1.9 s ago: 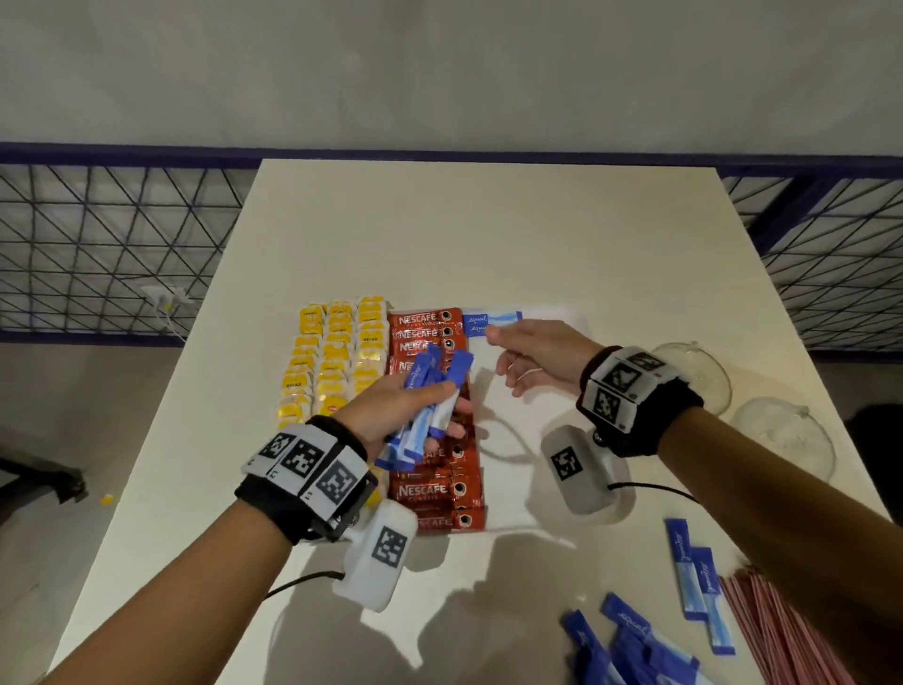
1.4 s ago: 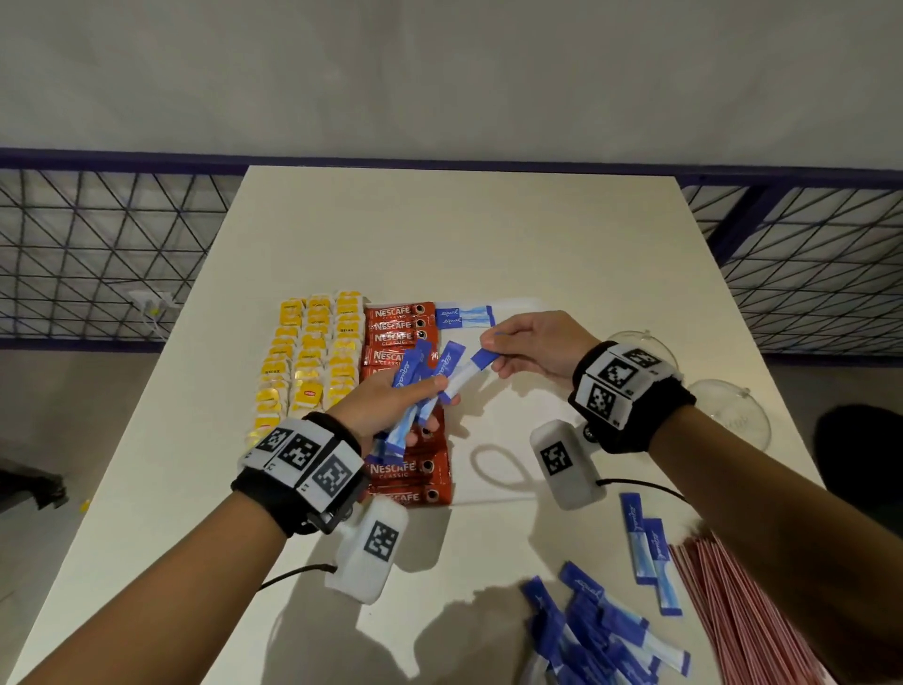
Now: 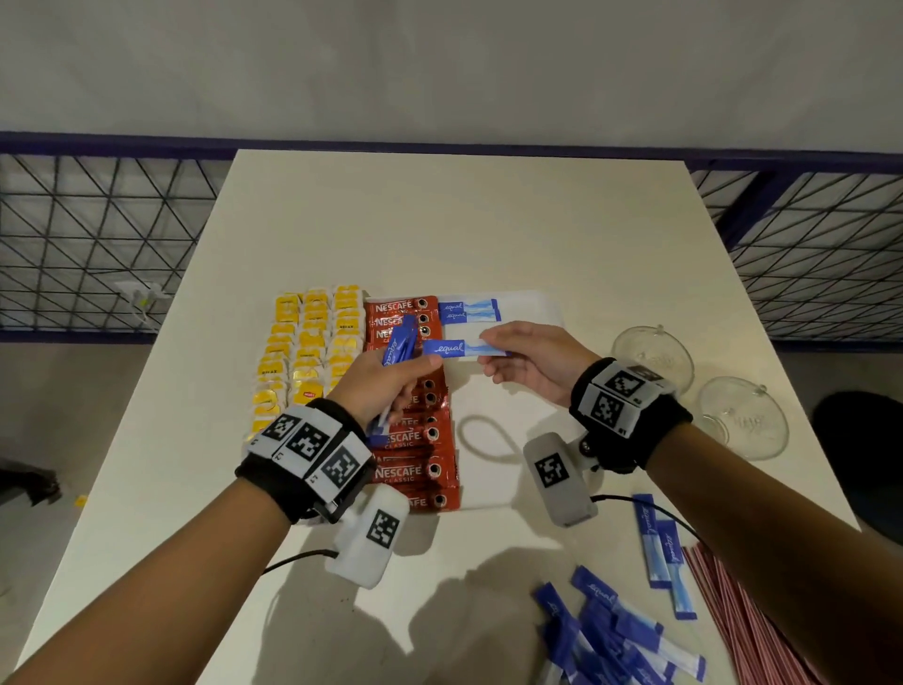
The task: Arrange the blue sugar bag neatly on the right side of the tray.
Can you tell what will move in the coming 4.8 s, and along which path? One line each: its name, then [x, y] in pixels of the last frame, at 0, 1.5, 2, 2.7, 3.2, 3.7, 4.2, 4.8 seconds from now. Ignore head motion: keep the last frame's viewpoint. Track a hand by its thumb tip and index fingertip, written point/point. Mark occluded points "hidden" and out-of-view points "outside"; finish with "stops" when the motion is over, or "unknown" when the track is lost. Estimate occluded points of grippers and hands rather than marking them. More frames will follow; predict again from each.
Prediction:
bunch of blue sugar sachets: [392, 379] [376, 393] [405, 413] [415, 394] [391, 378] [374, 388] [357, 396] [354, 402]
blue sugar sachet: [464, 347] [470, 327] stops
blue sugar sachet: hidden hidden [433, 395] [466, 392] [459, 358] [480, 342] stops
left hand: [437, 357]/[417, 374] [413, 372]/[412, 375] [454, 400]/[445, 411] [474, 389]/[447, 407] [435, 348]/[435, 360] [413, 370]/[411, 361] [398, 375]/[400, 364] [397, 387]/[400, 372]
right hand: [483, 339]/[481, 341] [490, 319]/[502, 321] [452, 378]/[448, 368] [462, 355]/[468, 341] [470, 366]/[474, 367] [510, 349]/[512, 344] [497, 342]/[506, 334] [481, 316]/[482, 301]

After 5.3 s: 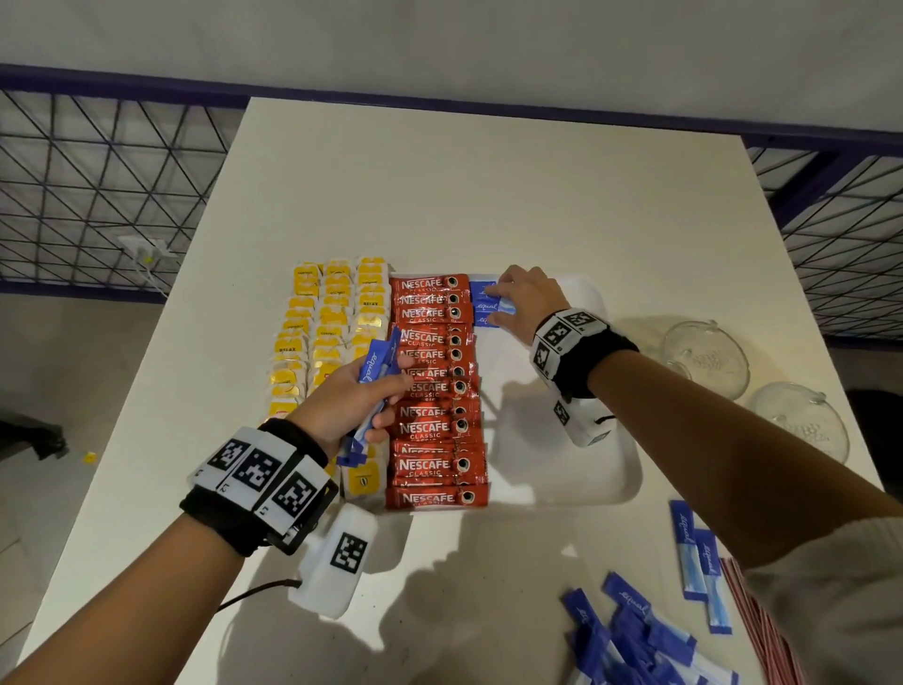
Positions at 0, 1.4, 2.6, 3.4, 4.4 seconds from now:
bunch of blue sugar sachets: [368, 395] [399, 403] [426, 393] [437, 387] [387, 392]
blue sugar sachet: [491, 321] [501, 321] [509, 330] stops
blue sugar sachet: hidden hidden [473, 381] [534, 409] [510, 337]
left hand: [413, 378]/[420, 361] [426, 373]/[442, 381] [469, 367]/[475, 404] [482, 367]/[479, 383] [432, 368]/[420, 380]
right hand: [487, 308]/[485, 282] [506, 339]/[498, 321] [473, 372]/[478, 370] [502, 395]/[508, 393] [534, 338]/[547, 329]

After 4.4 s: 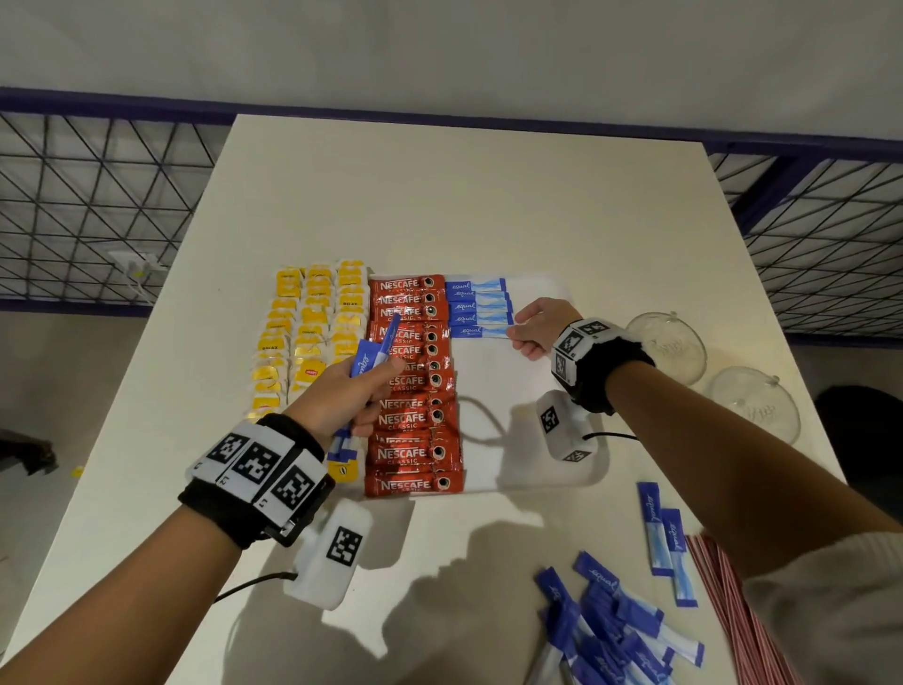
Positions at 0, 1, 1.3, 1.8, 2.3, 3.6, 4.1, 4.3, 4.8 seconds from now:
bunch of blue sugar sachets: [363, 383] [406, 411] [416, 409] [432, 394] [409, 383] [377, 397] [419, 420] [424, 426] [438, 429]
blue sugar sachet: hidden [450, 376] [474, 369] [486, 406] [483, 372] [483, 342] [478, 349] stops
blue sugar sachet: hidden hidden hidden hidden hidden hidden [453, 388] [469, 381] [501, 361]
left hand: [405, 359]/[394, 371] [457, 374]/[469, 395] [474, 378]/[468, 408] [488, 386]/[472, 397] [452, 344]/[447, 366] [400, 370]/[408, 358] [460, 382]/[478, 408] [474, 383]/[484, 407] [498, 403]/[492, 419]
right hand: [507, 333]/[518, 324] [452, 352]/[456, 350] [473, 344]/[483, 350] [467, 361]/[477, 358] [493, 379]/[494, 381] [503, 339]/[519, 352] [458, 373]/[465, 375] [473, 369]/[480, 371] [488, 372]/[502, 381]

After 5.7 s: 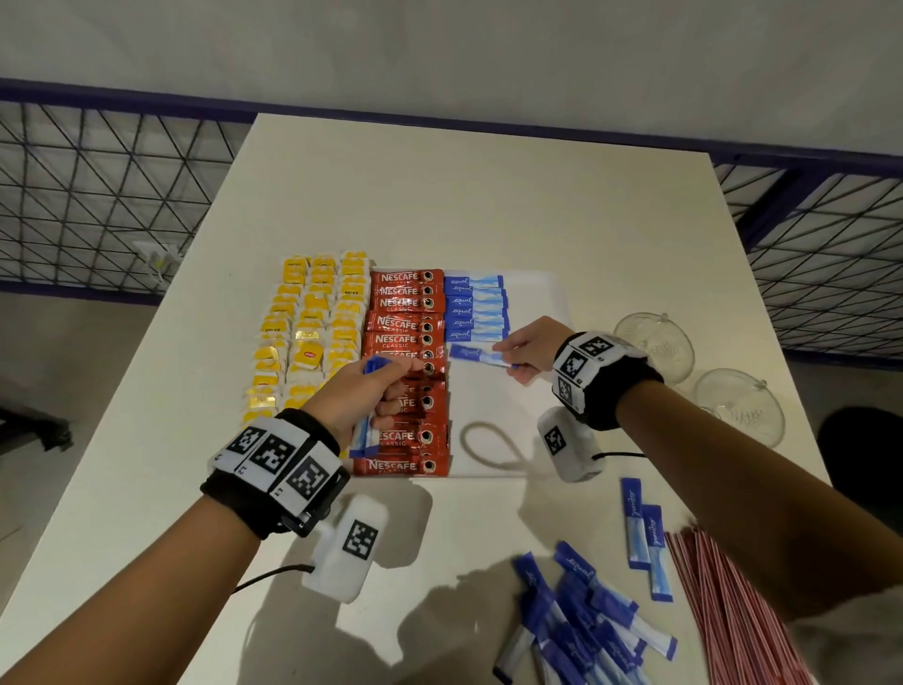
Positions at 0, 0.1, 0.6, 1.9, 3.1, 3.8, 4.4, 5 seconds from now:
bunch of blue sugar sachets: [368, 405] [362, 405] [350, 401] [357, 402] [427, 403] [397, 381] stops
blue sugar sachet: [480, 356] [480, 358] [473, 351] [464, 345] [475, 346] stops
blue sugar sachet: hidden hidden hidden hidden [472, 374] [490, 365] [481, 358] [481, 359]
left hand: [407, 361]/[425, 367] [402, 358]/[420, 366] [391, 353]/[407, 362] [395, 354]/[408, 362] [472, 359]/[476, 378] [437, 363]/[442, 365] [439, 369]/[445, 370] [434, 373]/[442, 374]
right hand: [506, 359]/[499, 353] [506, 355]/[497, 351] [498, 349]/[510, 348] [469, 350]/[473, 337] [490, 375]/[482, 402] [518, 368]/[526, 377] [510, 354]/[529, 372] [510, 351]/[515, 352]

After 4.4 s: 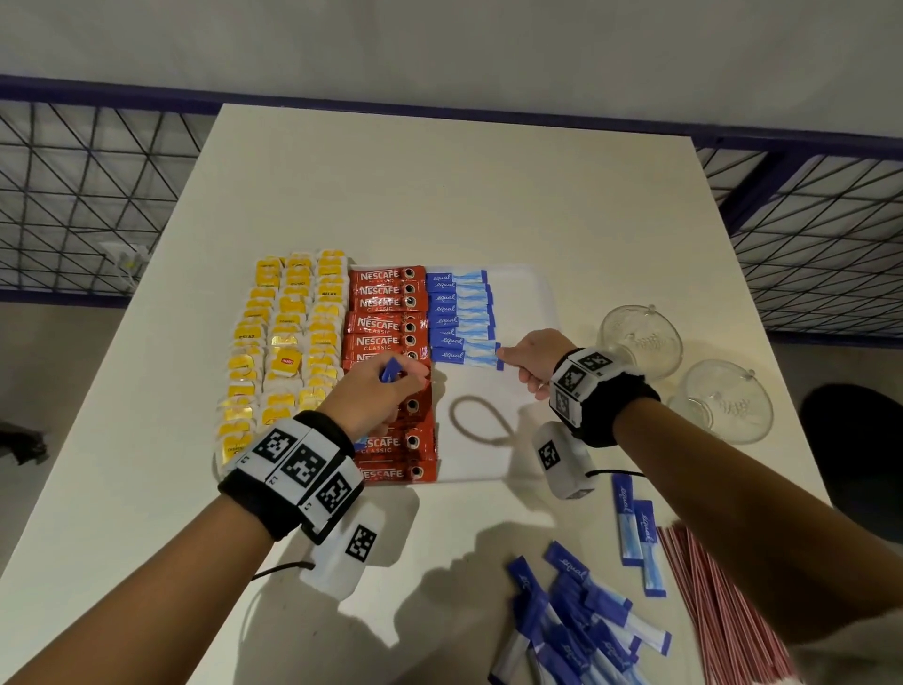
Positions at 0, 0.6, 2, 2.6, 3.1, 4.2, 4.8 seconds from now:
bunch of blue sugar sachets: [381, 390] [378, 393] [370, 399] [372, 400] [370, 401] [396, 409] [373, 396]
blue sugar sachet: hidden hidden hidden hidden hidden [434, 378] [467, 376]
right hand: [496, 351]/[516, 370] [496, 348]/[502, 350] [451, 366]/[444, 339] [443, 368]/[445, 358] [443, 359]/[447, 345] [442, 381]/[445, 410] [484, 372]/[501, 380]

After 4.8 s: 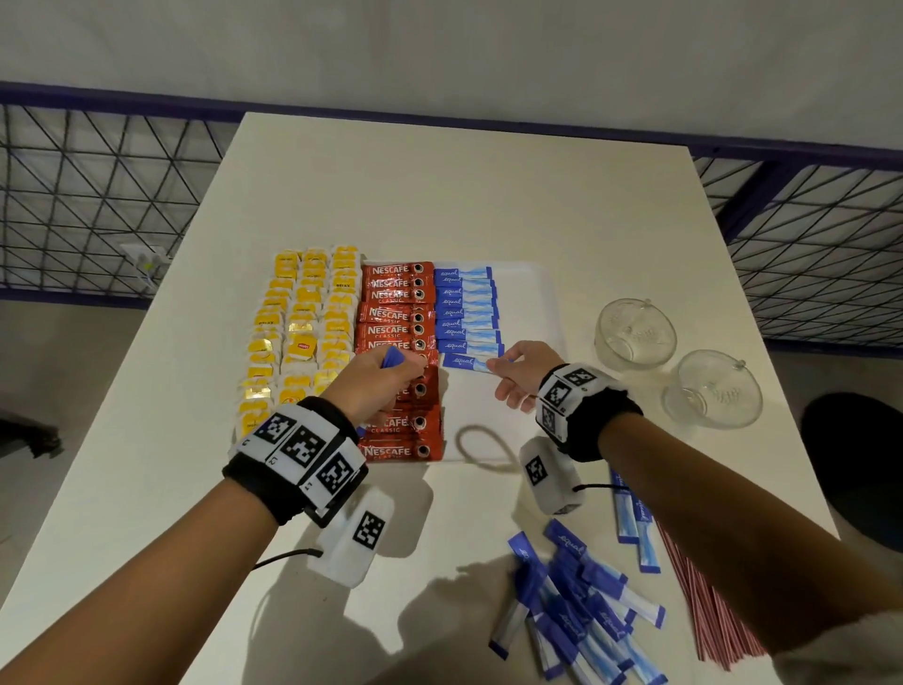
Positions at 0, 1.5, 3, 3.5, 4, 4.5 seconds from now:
left hand: [421, 362]/[427, 364] [416, 362]/[420, 366] [453, 375]/[459, 363] [433, 372]/[438, 364] [433, 375]/[436, 368] [549, 551]/[525, 511]
right hand: [488, 360]/[504, 367] [449, 358]/[448, 322] [503, 383]/[495, 372] [498, 380]/[503, 373] [500, 369]/[516, 364] [615, 471]/[644, 469]

